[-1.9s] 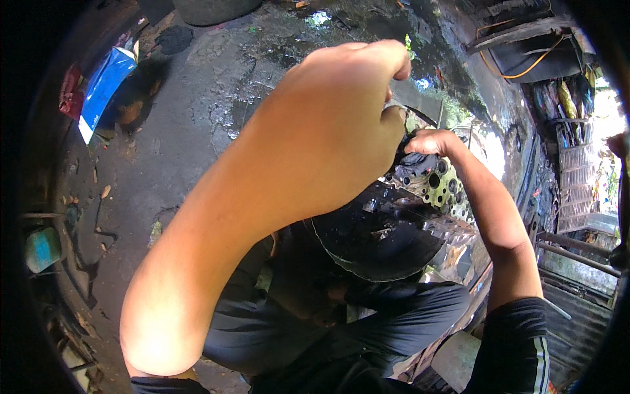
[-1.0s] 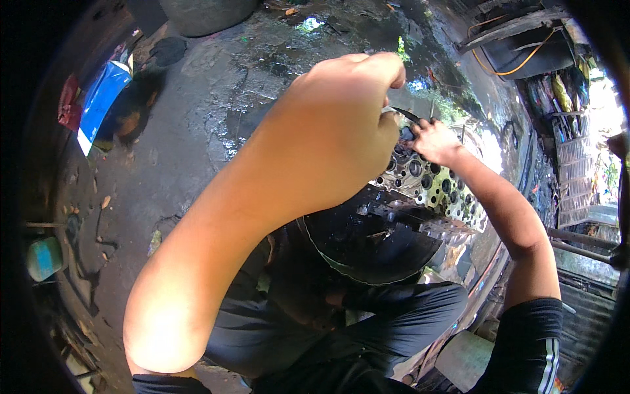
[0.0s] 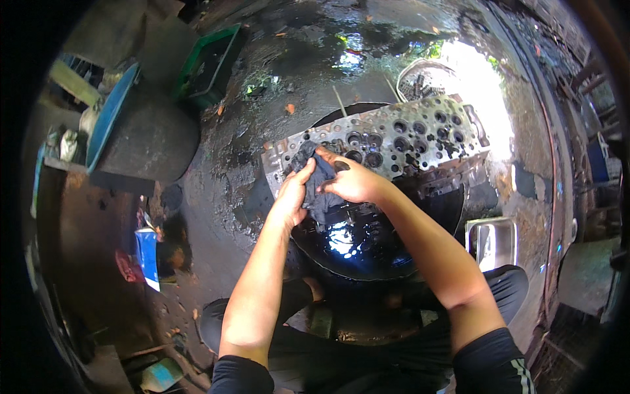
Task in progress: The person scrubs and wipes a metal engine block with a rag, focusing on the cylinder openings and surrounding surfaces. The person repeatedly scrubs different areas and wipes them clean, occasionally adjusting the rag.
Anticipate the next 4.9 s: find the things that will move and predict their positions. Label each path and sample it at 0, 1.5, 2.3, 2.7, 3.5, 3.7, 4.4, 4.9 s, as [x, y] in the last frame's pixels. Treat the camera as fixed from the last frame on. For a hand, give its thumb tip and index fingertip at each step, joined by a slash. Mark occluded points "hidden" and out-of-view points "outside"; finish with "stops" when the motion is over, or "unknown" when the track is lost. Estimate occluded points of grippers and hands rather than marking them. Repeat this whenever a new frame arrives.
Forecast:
dark grey rag: [317, 180] [317, 160] [322, 166] [320, 165] [308, 165] [323, 168] [291, 157] [316, 185]
left hand: [308, 159]/[314, 162] [313, 174]/[307, 167] [308, 183]/[310, 162] [319, 149]/[324, 149] [289, 163]/[318, 157] [312, 176]/[314, 165] [297, 175]/[284, 149] [303, 207]/[305, 180]
right hand: [328, 189]/[312, 166] [445, 133]/[452, 121] stops

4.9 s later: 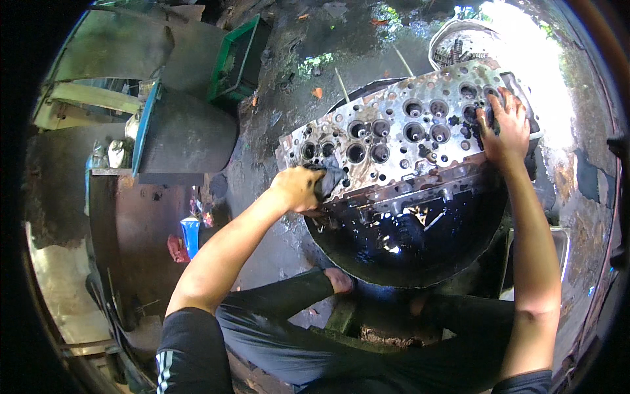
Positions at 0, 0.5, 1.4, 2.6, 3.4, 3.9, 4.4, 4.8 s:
dark grey rag: [330, 179] [331, 179] [335, 182] [346, 171] [386, 257] [385, 246] [374, 158] [380, 166]
left hand: [313, 204]/[320, 174] [319, 166]/[327, 169] [316, 197]/[327, 175] [334, 195]/[331, 181] [380, 260]/[378, 253] [368, 254]/[374, 234] [355, 196]/[369, 157] [392, 158]/[387, 166]

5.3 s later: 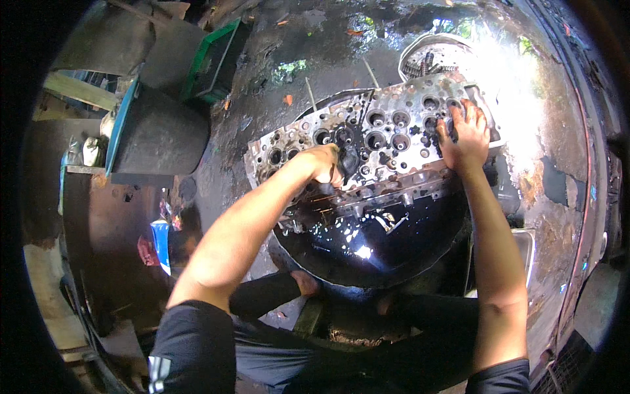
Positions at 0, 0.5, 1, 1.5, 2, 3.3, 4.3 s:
dark grey rag: [348, 161] [348, 165] [349, 166] [336, 155] [347, 173] [357, 146] [341, 145]
left hand: [336, 182]/[331, 165] [335, 183]/[335, 174] [346, 156]/[354, 159] [317, 157]/[323, 153] [351, 165]/[347, 172] [360, 136]/[362, 142] [322, 151]/[341, 139]

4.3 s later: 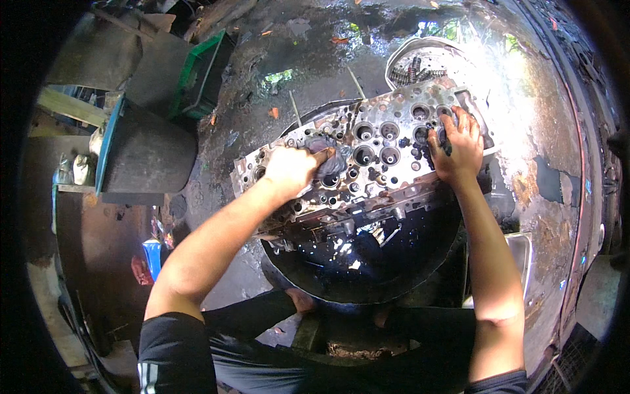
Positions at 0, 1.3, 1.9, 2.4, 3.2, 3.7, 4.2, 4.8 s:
dark grey rag: [329, 160] [327, 158] [356, 111] [390, 165] [398, 159] [393, 163] [403, 163] [384, 161]
left hand: [310, 168]/[328, 153] [309, 158]/[328, 152] [341, 152]/[348, 95] [363, 185]/[384, 164] [406, 174]/[398, 179] [364, 177]/[381, 158] [399, 154]/[401, 157] [360, 146]/[382, 150]

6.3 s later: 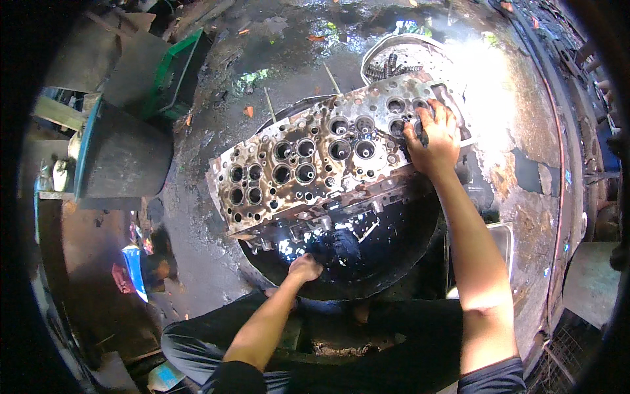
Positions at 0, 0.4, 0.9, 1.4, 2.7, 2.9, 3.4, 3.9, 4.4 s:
dark grey rag: [320, 261] [319, 177] [361, 142] [361, 136] [370, 128] [362, 129] [369, 132] [359, 138] [355, 121]
left hand: [318, 270]/[317, 264] [313, 210]/[322, 168] [342, 158]/[359, 121] [369, 120]/[369, 119] [380, 138]/[378, 142] [364, 113]/[363, 116] [346, 145]/[344, 145] [342, 146]/[356, 134] [365, 128]/[359, 133]

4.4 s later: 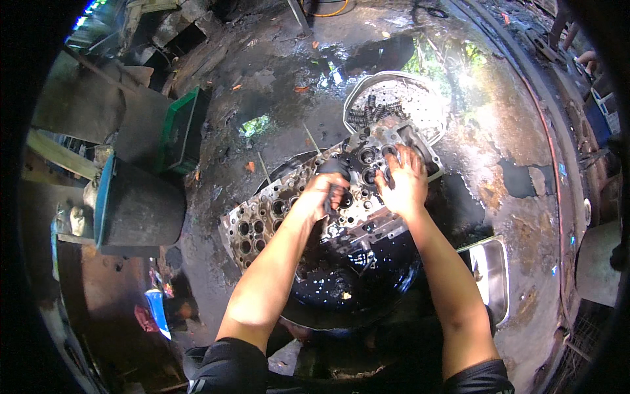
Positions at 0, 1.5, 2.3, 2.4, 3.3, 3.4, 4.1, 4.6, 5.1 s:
dark grey rag: [335, 175] [412, 169] [423, 166] [423, 163] [422, 163] [418, 165] [418, 154] [394, 158] [404, 153]
left hand: [344, 180]/[340, 185] [283, 228]/[266, 210] [290, 227]/[272, 208] [292, 225]/[275, 207] [295, 227]/[276, 209] [292, 228]/[273, 210] [284, 229]/[266, 212] stops
right hand: [381, 173]/[390, 156] [416, 181]/[411, 175] [424, 169]/[431, 166] [432, 170]/[438, 168] [431, 170]/[436, 168] [427, 176]/[430, 172] [418, 167]/[417, 150] [404, 166]/[407, 160] [402, 170]/[406, 165]

